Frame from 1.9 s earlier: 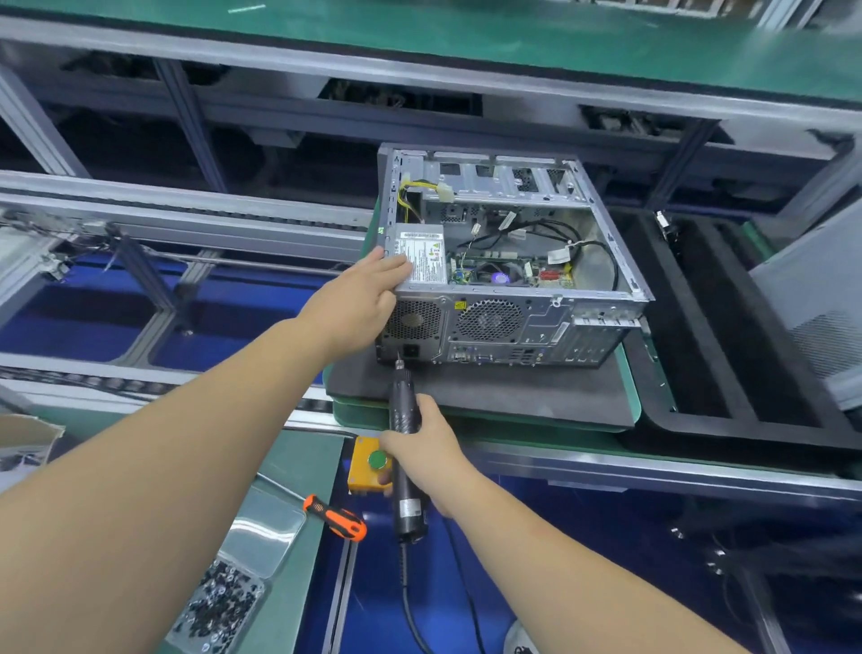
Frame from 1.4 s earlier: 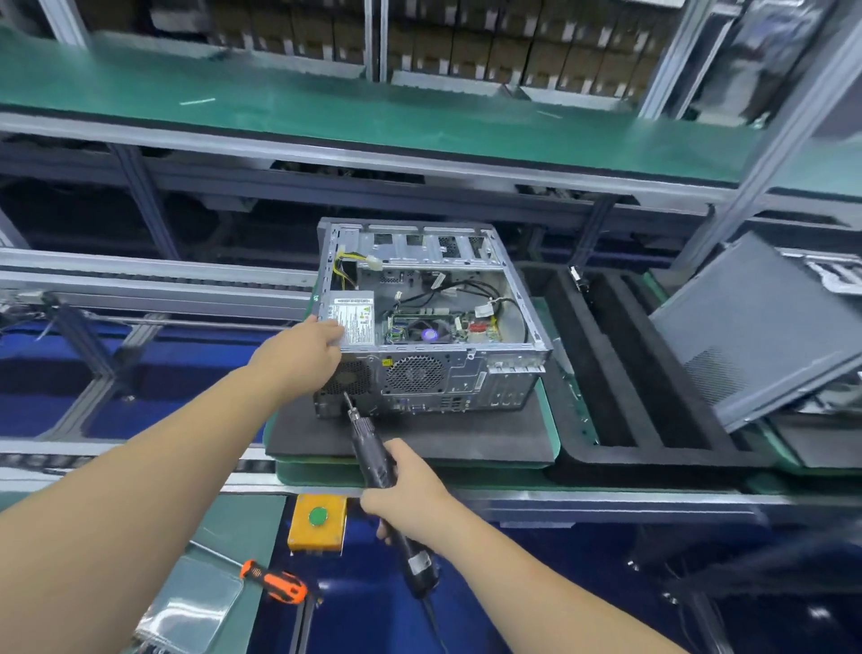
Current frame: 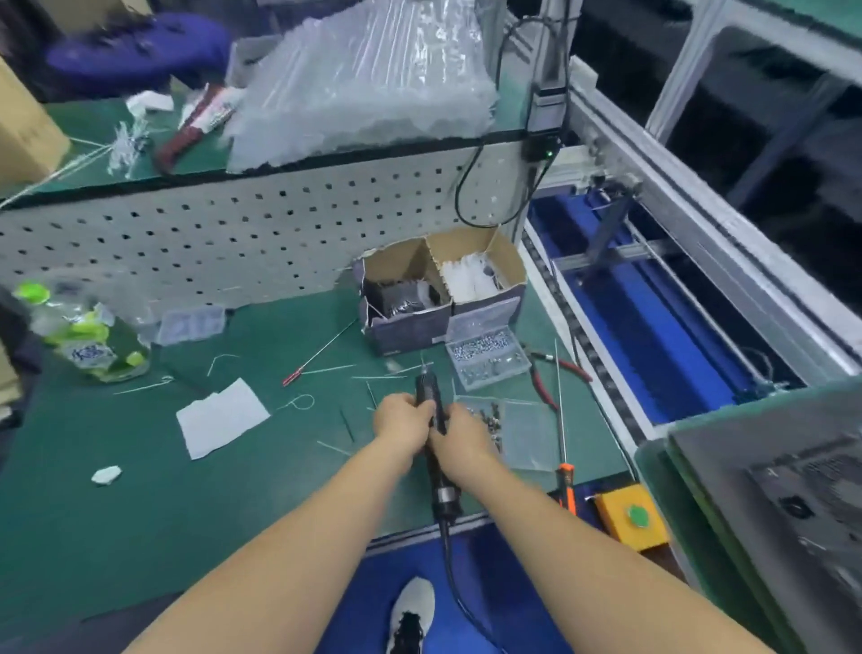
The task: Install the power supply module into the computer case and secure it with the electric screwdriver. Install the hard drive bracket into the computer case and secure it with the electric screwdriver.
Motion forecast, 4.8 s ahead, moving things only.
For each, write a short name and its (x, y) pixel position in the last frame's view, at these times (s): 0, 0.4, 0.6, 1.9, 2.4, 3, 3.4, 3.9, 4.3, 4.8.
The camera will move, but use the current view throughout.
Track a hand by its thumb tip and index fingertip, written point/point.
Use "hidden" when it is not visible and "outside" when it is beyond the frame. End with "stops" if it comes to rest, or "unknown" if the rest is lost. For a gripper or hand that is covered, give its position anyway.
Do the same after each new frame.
black corded electric screwdriver: (436, 445) (416, 449) hidden hidden hidden hidden hidden hidden hidden hidden
left hand: (429, 406)/(428, 424) (435, 368)/(432, 368) (587, 302)/(595, 303) outside unknown
right hand: (431, 429)/(437, 428) (443, 391)/(435, 390) (583, 332)/(573, 330) outside unknown

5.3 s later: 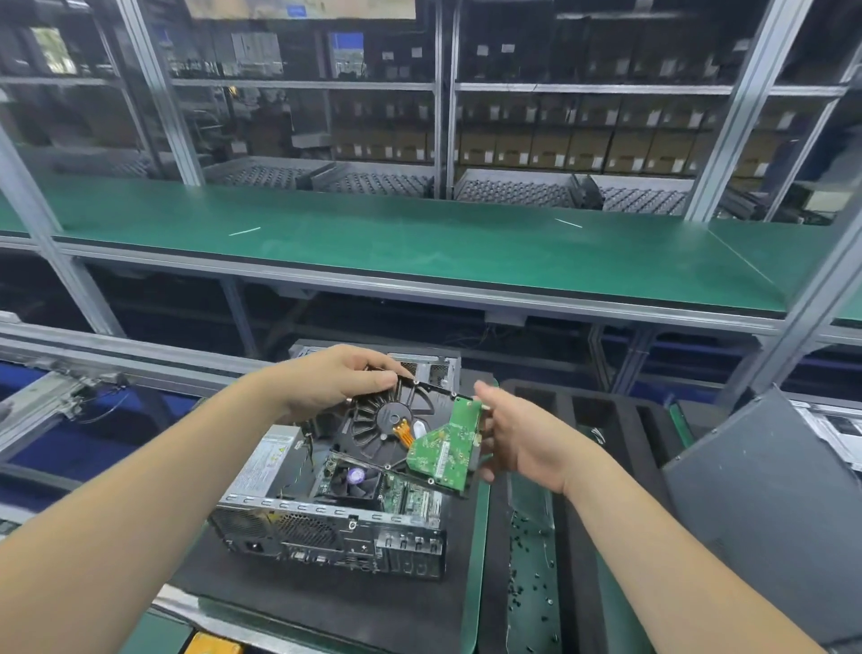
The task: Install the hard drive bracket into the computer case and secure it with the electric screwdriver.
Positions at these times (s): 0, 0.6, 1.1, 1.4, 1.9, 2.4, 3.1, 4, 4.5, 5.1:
hard drive with green circuit board: (409, 433) (403, 459) (400, 444) (409, 442) (415, 439) (420, 427) (414, 417) (421, 413) (414, 420) (412, 415)
left hand: (396, 374)/(411, 378) (390, 463)/(398, 472) (380, 451)/(380, 448) (388, 449)/(396, 438) (387, 437)/(389, 422) (394, 430)/(399, 423) (396, 433)/(414, 430) (412, 421)/(419, 422) (385, 389)/(396, 416) (394, 398)/(391, 405)
right hand: (464, 385)/(452, 423) (420, 463)/(408, 469) (410, 456)/(406, 458) (402, 458)/(395, 457) (410, 462)/(404, 464) (407, 451)/(426, 449) (388, 441)/(420, 422) (540, 428)/(530, 441) (587, 545)/(586, 547) (572, 543)/(570, 543)

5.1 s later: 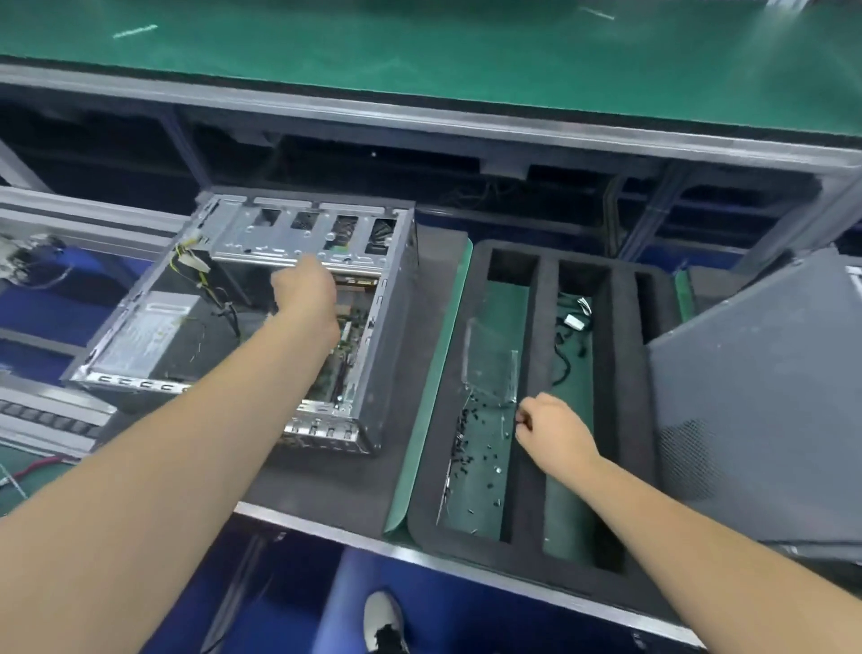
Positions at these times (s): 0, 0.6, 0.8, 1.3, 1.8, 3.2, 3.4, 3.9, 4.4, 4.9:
black corded electric screwdriver: hidden hidden hidden hidden outside outside outside outside outside (77, 273)
left hand: (309, 263)/(313, 272) (484, 462)/(490, 462) (479, 462)/(490, 466) (493, 430)/(495, 435) (397, 364)/(404, 384) outside outside (0, 342)/(2, 357) (127, 263)/(142, 274) (210, 180)/(232, 195)
right hand: (525, 424)/(524, 424) (523, 432)/(522, 430) (522, 427)/(521, 425) (523, 429)/(520, 430) (407, 341)/(413, 351) outside outside (73, 490)/(123, 466) (187, 423)/(223, 408) (221, 308)/(243, 309)

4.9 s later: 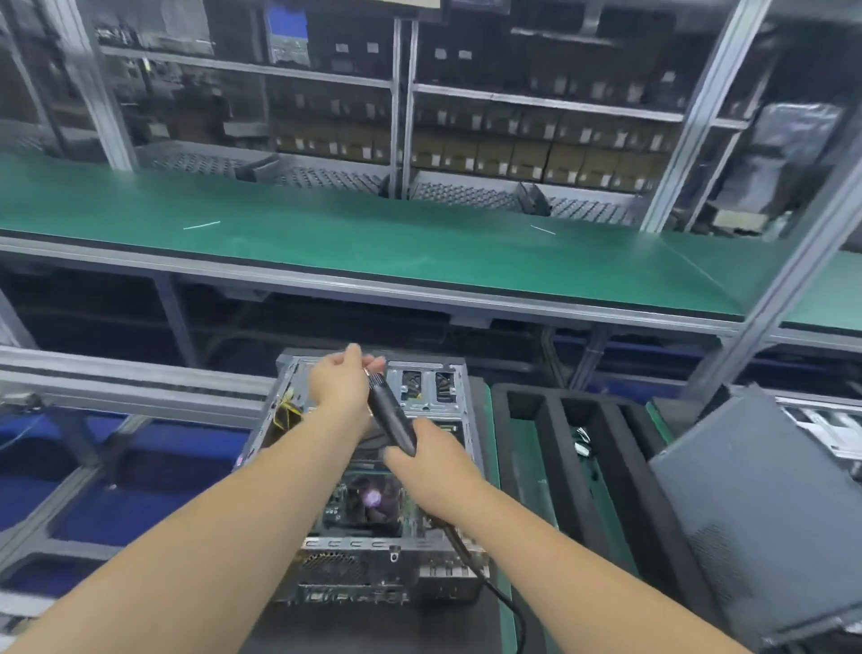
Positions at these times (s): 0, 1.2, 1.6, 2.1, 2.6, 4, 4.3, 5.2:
black corded electric screwdriver: (400, 429) (485, 397) (494, 415) (485, 412) (486, 363) (486, 306) (481, 307) (472, 303)
left hand: (353, 349)/(365, 360) (485, 369)/(484, 374) (429, 386)/(437, 386) (417, 376)/(429, 374) (429, 370)/(438, 352) (443, 377)/(452, 376) (458, 382)/(454, 379) (458, 386)/(456, 384)
right hand: (389, 452)/(402, 452) (483, 409)/(486, 384) (478, 436)/(483, 409) (486, 425)/(477, 391) (492, 361)/(469, 348) (470, 327)/(472, 334) (468, 328)/(473, 337) (457, 333)/(465, 339)

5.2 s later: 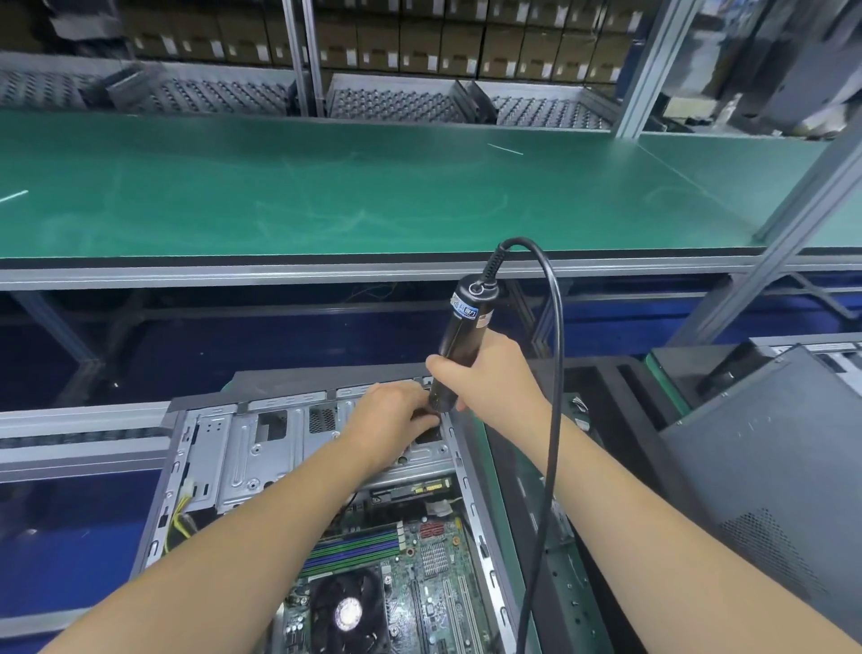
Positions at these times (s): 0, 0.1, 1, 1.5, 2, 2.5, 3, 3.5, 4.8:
black corded electric screwdriver: (462, 340) (463, 338) (450, 338) (447, 333) (446, 335) (450, 332) (447, 330) (454, 332) (689, 490)
left hand: (438, 415)/(435, 411) (436, 416)/(434, 413) (437, 415)/(436, 419) (383, 402)/(405, 394) (363, 473)/(380, 506) (419, 452)/(425, 451) (425, 470)/(428, 462) (424, 471)/(425, 464) (535, 516)/(533, 518)
right hand: (432, 358)/(446, 368) (433, 356)/(445, 365) (407, 346)/(433, 318) (405, 339)/(424, 330) (405, 339)/(422, 330) (407, 341)/(425, 336) (409, 337)/(423, 335) (414, 341)/(427, 337) (655, 462)/(673, 475)

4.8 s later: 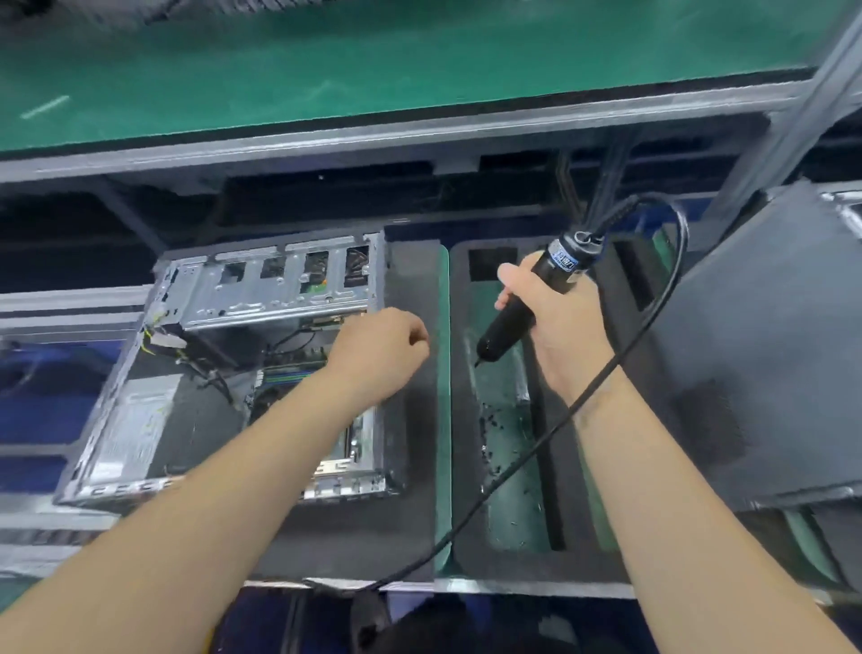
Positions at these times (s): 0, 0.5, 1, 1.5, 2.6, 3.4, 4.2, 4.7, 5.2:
black corded electric screwdriver: (535, 297) (582, 348) (623, 366) (645, 366) (671, 304) (644, 277) (283, 143) (255, 160) (247, 175)
hard drive with green circuit board: (334, 320) (334, 320) (334, 320) (334, 320) (334, 320) (334, 320) (343, 324) (349, 327) (355, 330)
left hand: (421, 338)/(426, 344) (494, 432)/(493, 436) (494, 442)/(504, 441) (525, 409)/(524, 419) (474, 346)/(478, 348) (470, 326)/(471, 331) (287, 257)/(302, 267) (279, 287)/(310, 307) (283, 285)/(312, 295)
right hand: (501, 270)/(521, 283) (545, 334)/(565, 339) (590, 357)/(607, 361) (610, 351)/(628, 360) (661, 269)/(635, 281) (580, 266)/(613, 255) (244, 132)/(262, 115) (228, 147)/(234, 144) (218, 167)/(233, 169)

